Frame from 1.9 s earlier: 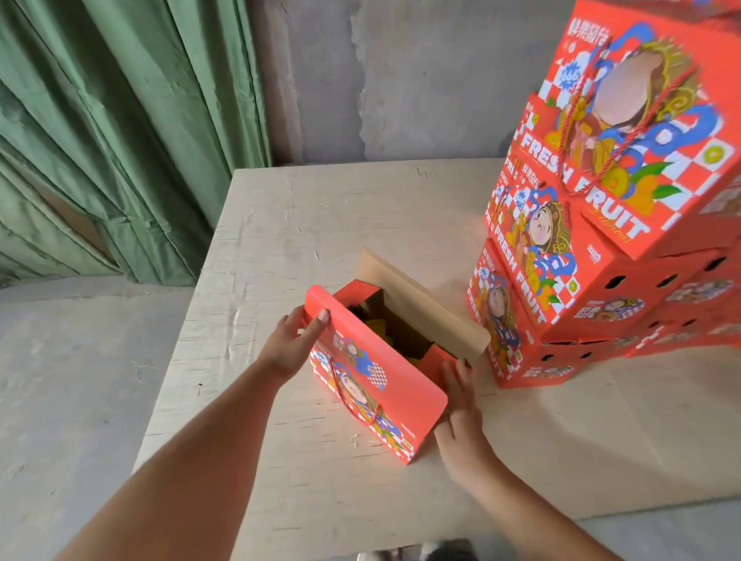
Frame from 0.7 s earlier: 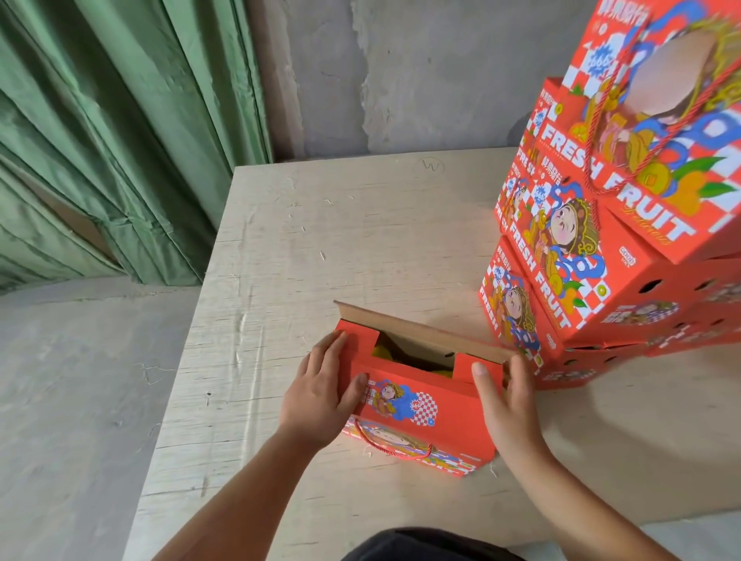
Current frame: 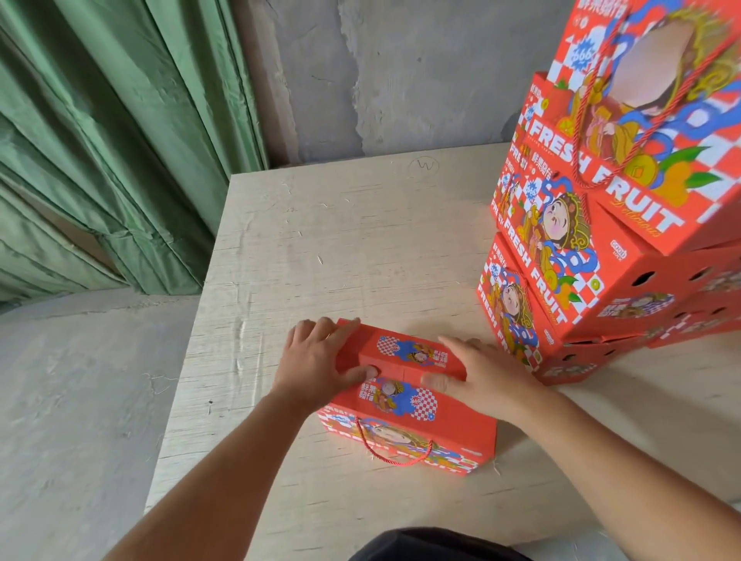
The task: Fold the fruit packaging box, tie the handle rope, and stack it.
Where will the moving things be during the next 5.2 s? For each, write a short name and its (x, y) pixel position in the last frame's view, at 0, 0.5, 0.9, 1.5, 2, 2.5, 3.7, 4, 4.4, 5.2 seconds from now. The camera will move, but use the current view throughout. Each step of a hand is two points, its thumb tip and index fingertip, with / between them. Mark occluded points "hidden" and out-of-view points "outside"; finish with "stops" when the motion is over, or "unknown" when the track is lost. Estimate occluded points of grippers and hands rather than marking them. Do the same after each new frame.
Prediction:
red fruit gift box with rope handles: (409, 393) (408, 392) (406, 397) (409, 399) (400, 406) (393, 401) (397, 404) (400, 401) (399, 400) (407, 399)
left hand: (376, 367)/(354, 319) (382, 357)/(368, 319) (388, 361)/(369, 313) (379, 392)/(347, 344) (386, 450)/(351, 385) (399, 425)/(388, 422) (354, 402)/(319, 384) (373, 423)/(331, 377) (368, 435)/(347, 373) (402, 427)/(385, 359)
right hand: (423, 375)/(438, 335) (432, 374)/(426, 330) (422, 379)/(429, 327) (432, 388)/(452, 361) (420, 423)/(471, 358) (378, 380)/(441, 323) (385, 355)/(395, 322) (373, 384)/(389, 333) (374, 403)/(390, 336) (457, 364)/(491, 337)

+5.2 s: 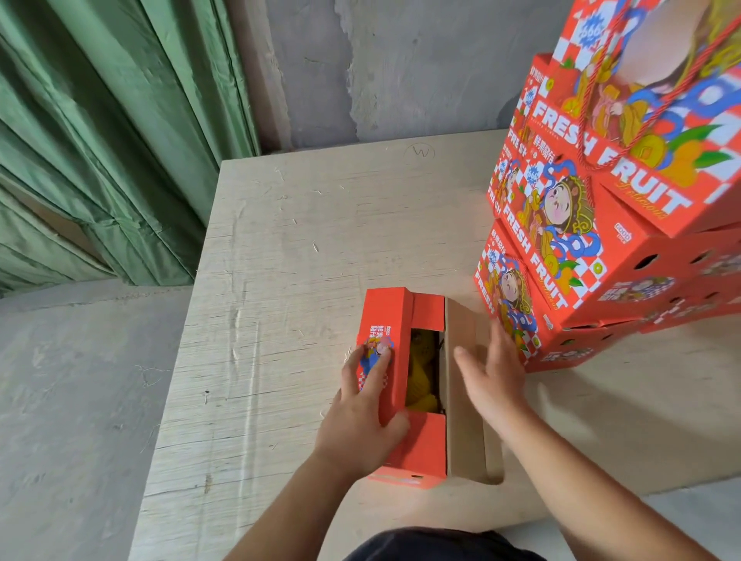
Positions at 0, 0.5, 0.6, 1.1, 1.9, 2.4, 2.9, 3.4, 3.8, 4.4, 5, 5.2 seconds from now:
red fruit gift box with rope handles: (410, 385) (404, 385) (405, 386) (420, 387) (414, 388) (419, 395) (429, 395) (429, 398) (436, 399) stops
left hand: (406, 412)/(387, 345) (408, 415)/(371, 345) (413, 408)/(376, 347) (420, 430)/(412, 389) (413, 462)/(401, 378) (374, 332)/(355, 320) (368, 360)/(352, 346) (381, 369)/(382, 328) (397, 380)/(379, 340) (411, 439)/(387, 364) (360, 378)/(351, 367) (397, 367)/(369, 327)
right hand: (458, 350)/(492, 322) (398, 357)/(419, 318) (394, 347)/(422, 314) (418, 351)/(421, 305) (412, 359)/(419, 314) (425, 405)/(456, 346) (442, 358)/(434, 315) (436, 379)/(434, 327) (449, 368)/(451, 327) (455, 367)/(454, 331) (454, 384)/(459, 335) (448, 389)/(453, 331)

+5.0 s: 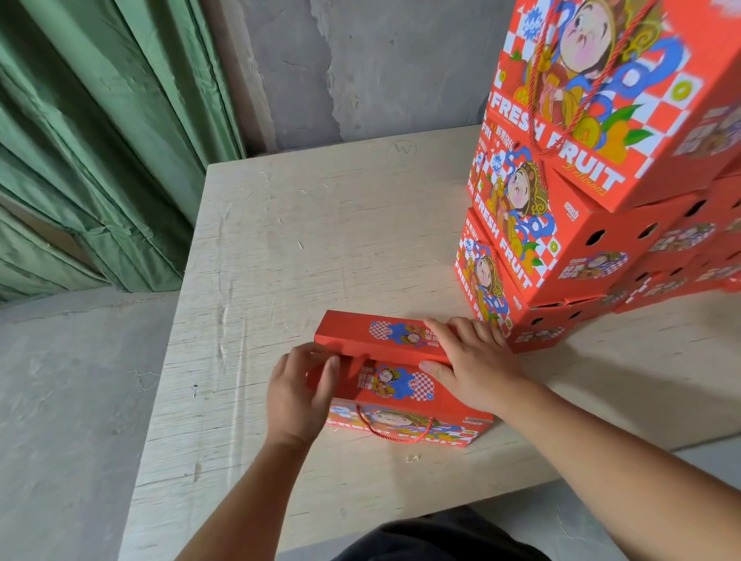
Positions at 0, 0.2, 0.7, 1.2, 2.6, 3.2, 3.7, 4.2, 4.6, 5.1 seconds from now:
red fruit gift box with rope handles: (405, 377) (406, 378) (401, 378) (407, 377) (418, 369) (421, 365) (420, 369) stops
left hand: (332, 358)/(324, 349) (367, 347)/(342, 312) (386, 326)/(347, 323) (341, 349)/(357, 393) (404, 361)/(380, 322) (422, 378)/(407, 325) (395, 364)/(397, 335) (406, 366)/(395, 336) (404, 369)/(403, 341) (421, 370)/(385, 318)
right hand: (424, 362)/(430, 317) (420, 368)/(424, 313) (410, 413)/(419, 337) (404, 350)/(441, 314) (418, 343)/(443, 308) (432, 335)/(445, 303) (414, 347)/(428, 305) (407, 351)/(432, 304) (416, 356)/(451, 316) (422, 359)/(459, 317)

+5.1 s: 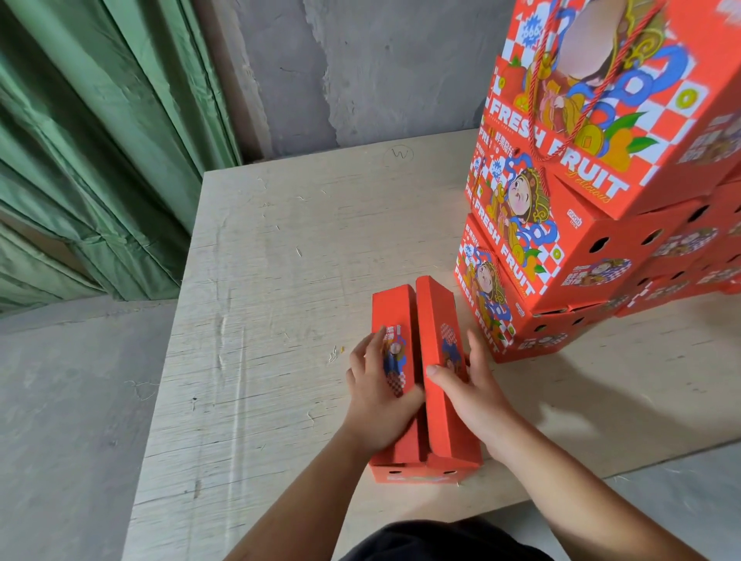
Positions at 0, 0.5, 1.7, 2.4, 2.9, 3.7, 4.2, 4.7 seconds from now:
red fruit gift box with rope handles: (420, 381) (414, 382) (412, 399) (415, 403) (416, 403) (419, 373) (429, 374) (435, 337)
left hand: (425, 382)/(387, 328) (395, 381)/(368, 352) (386, 440)/(358, 371) (369, 377)/(327, 360) (387, 378)/(371, 329) (364, 341)/(380, 360) (354, 269)/(365, 277) (373, 276)/(356, 253)
right hand: (426, 370)/(462, 325) (421, 352)/(410, 318) (425, 448)/(439, 383) (435, 355)/(439, 325) (436, 381)/(426, 332) (441, 360)/(439, 356) (387, 361)/(378, 346) (420, 191)/(432, 205)

